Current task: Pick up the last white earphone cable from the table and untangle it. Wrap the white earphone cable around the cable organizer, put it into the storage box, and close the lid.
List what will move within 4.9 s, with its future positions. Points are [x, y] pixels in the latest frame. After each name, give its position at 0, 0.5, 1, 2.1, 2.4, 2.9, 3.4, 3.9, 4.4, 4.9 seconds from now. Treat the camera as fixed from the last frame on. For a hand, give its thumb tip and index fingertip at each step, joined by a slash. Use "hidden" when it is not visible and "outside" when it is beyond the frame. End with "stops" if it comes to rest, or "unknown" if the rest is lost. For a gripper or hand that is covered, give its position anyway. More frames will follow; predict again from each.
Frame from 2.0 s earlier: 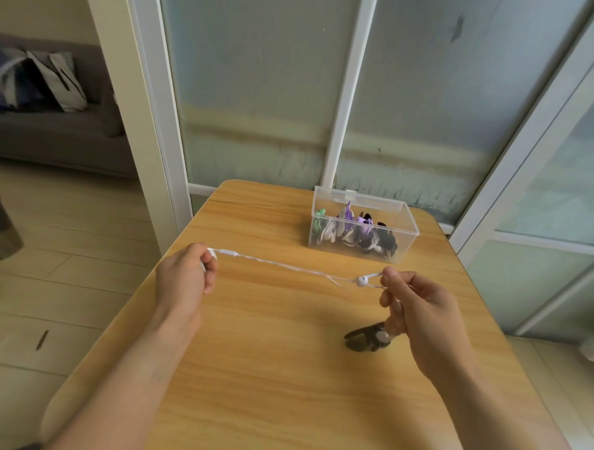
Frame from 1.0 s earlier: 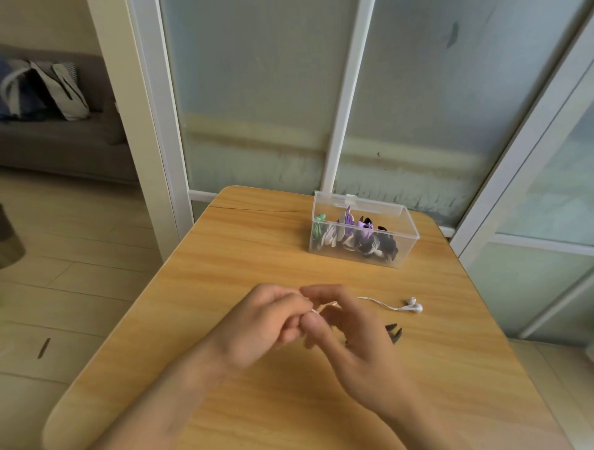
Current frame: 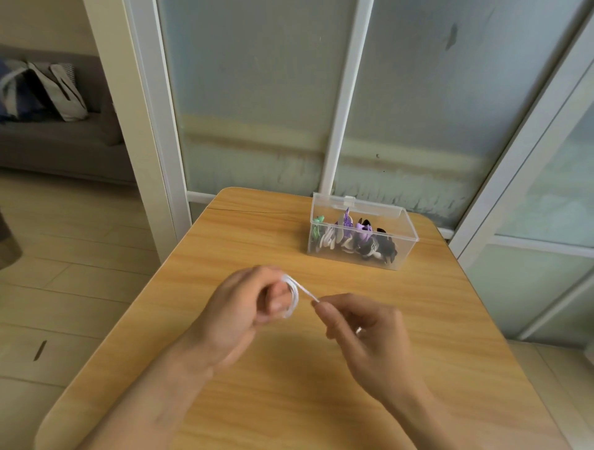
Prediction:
white earphone cable: [293, 293] [275, 258] [301, 298] [285, 323] [296, 307] [305, 312] [313, 289] [343, 287] [401, 298] [350, 306]
black cable organizer: [379, 350] [379, 350] [379, 350] [379, 350] [379, 350] [379, 350] [379, 350] [379, 350] [409, 345] [352, 337]
left hand: [287, 271]/[275, 296] [286, 263]/[295, 265] [299, 273]/[284, 308] [289, 309]/[277, 323] [316, 293]/[301, 311] [322, 312]/[311, 305] [312, 295]/[316, 294] [340, 304]/[327, 289] [385, 346]/[382, 324] [327, 310]/[332, 327]
right hand: [319, 304]/[315, 311] [277, 343]/[262, 332] [324, 303]/[319, 309] [281, 332]/[286, 335] [305, 319]/[298, 323] [311, 312]/[308, 322] [335, 291]/[311, 293] [347, 282]/[335, 297] [405, 291]/[398, 309] [350, 297]/[342, 317]

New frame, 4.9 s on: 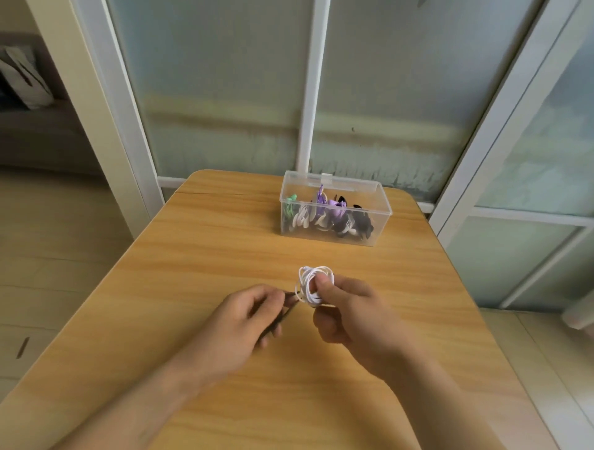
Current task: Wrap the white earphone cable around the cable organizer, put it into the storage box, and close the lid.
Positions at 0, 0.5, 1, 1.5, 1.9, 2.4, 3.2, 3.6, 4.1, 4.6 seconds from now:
white earphone cable: [314, 284] [293, 303] [288, 302] [295, 316] [290, 306] [282, 320] [283, 312] [285, 319] [277, 303] [296, 290]
black cable organizer: [279, 314] [246, 321] [244, 322] [256, 326] [251, 330] [251, 311] [247, 313] [255, 320] [248, 306] [262, 305]
left hand: [289, 289]/[297, 306] [287, 320]/[262, 306] [283, 314]/[283, 312] [295, 334]/[279, 320] [278, 308]/[289, 290] [288, 308]/[287, 294] [275, 291]/[289, 279] [278, 299]/[294, 285] [280, 305]/[275, 299] [281, 303]/[277, 288]
right hand: [314, 274]/[305, 296] [296, 288]/[287, 316] [292, 288]/[281, 311] [293, 301]/[300, 340] [291, 297]/[293, 329] [280, 311]/[289, 345] [285, 289]/[273, 321] [287, 287]/[286, 330] [273, 304]/[275, 324] [295, 284]/[287, 290]

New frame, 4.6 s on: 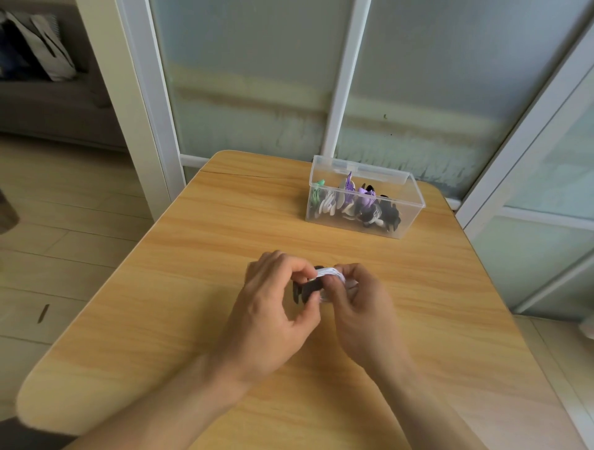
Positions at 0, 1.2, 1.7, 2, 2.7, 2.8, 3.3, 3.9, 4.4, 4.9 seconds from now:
white earphone cable: [329, 276] [296, 283] [305, 283] [304, 282] [308, 289] [308, 291] [304, 298] [295, 297] [298, 297] [289, 289]
black cable organizer: [310, 288] [288, 272] [288, 281] [299, 287] [295, 300] [295, 299] [306, 290] [303, 289] [306, 289] [301, 282]
left hand: [314, 287]/[312, 273] [281, 282]/[287, 268] [302, 285]/[305, 273] [303, 283]/[304, 287] [301, 271]/[307, 293] [301, 272]/[310, 289] [307, 266]/[313, 291] [302, 266]/[314, 289] [310, 262]/[307, 297] [300, 255]/[294, 289]
right hand: [326, 270]/[319, 275] [311, 291]/[296, 278] [322, 288]/[304, 273] [319, 287]/[306, 277] [314, 274]/[304, 262] [315, 274]/[299, 262] [313, 270]/[305, 272] [306, 271]/[300, 279] [317, 284]/[302, 283] [304, 282]/[291, 291]

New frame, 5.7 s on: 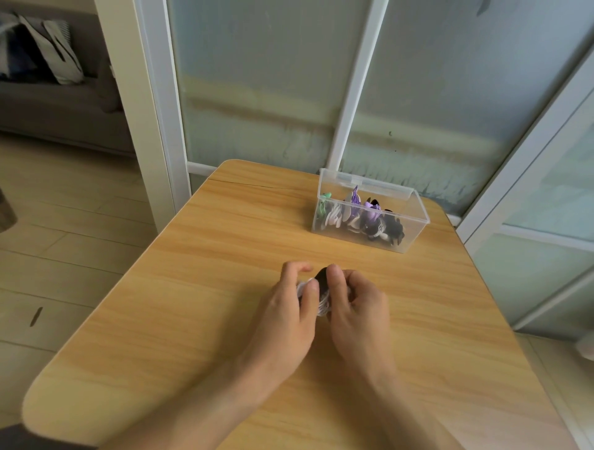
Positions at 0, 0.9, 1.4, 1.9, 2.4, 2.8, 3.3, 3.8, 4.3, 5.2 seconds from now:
white earphone cable: [319, 299] [299, 269] [295, 268] [293, 269] [312, 255] [344, 179] [330, 200] [311, 228] [311, 228] hidden
black cable organizer: [321, 282] [289, 267] [286, 263] [285, 271] [309, 249] [339, 168] [334, 184] [312, 221] [312, 221] hidden
clear plastic storage box with hinged lid: [368, 212] [368, 212] [368, 212] [368, 212] [368, 212] [368, 212] [368, 212] [346, 245] [330, 273] [338, 280]
left hand: [313, 279]/[314, 269] [280, 257]/[297, 261] [282, 256]/[301, 262] [289, 255]/[295, 273] [301, 241]/[302, 244] [290, 259]/[293, 256] [288, 266]/[294, 264] [266, 228]/[266, 223] [264, 232]/[268, 208] [305, 243]/[312, 227]
right hand: [331, 266]/[321, 291] [294, 295]/[294, 278] [292, 296]/[294, 282] [296, 297]/[294, 285] [321, 269]/[323, 261] [353, 179]/[353, 181] [322, 186]/[332, 207] [313, 247]/[304, 243] [421, 233]/[385, 241] [392, 240]/[376, 241]

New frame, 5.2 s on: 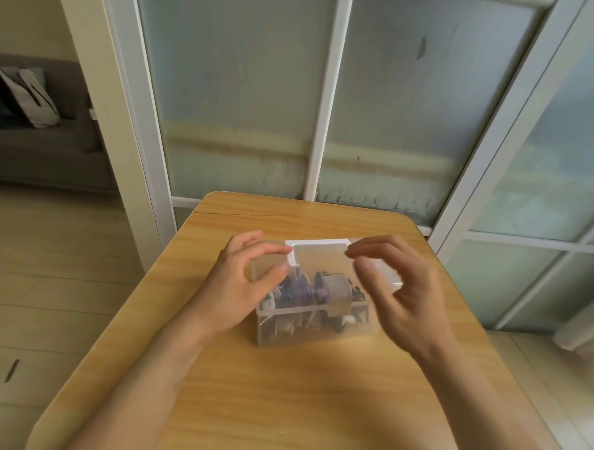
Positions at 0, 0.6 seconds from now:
clear plastic storage box with hinged lid: [320, 296] [318, 268]
left hand: [288, 265]/[293, 251] [256, 238]/[269, 245]
right hand: [361, 256]/[348, 258] [320, 281]/[320, 258]

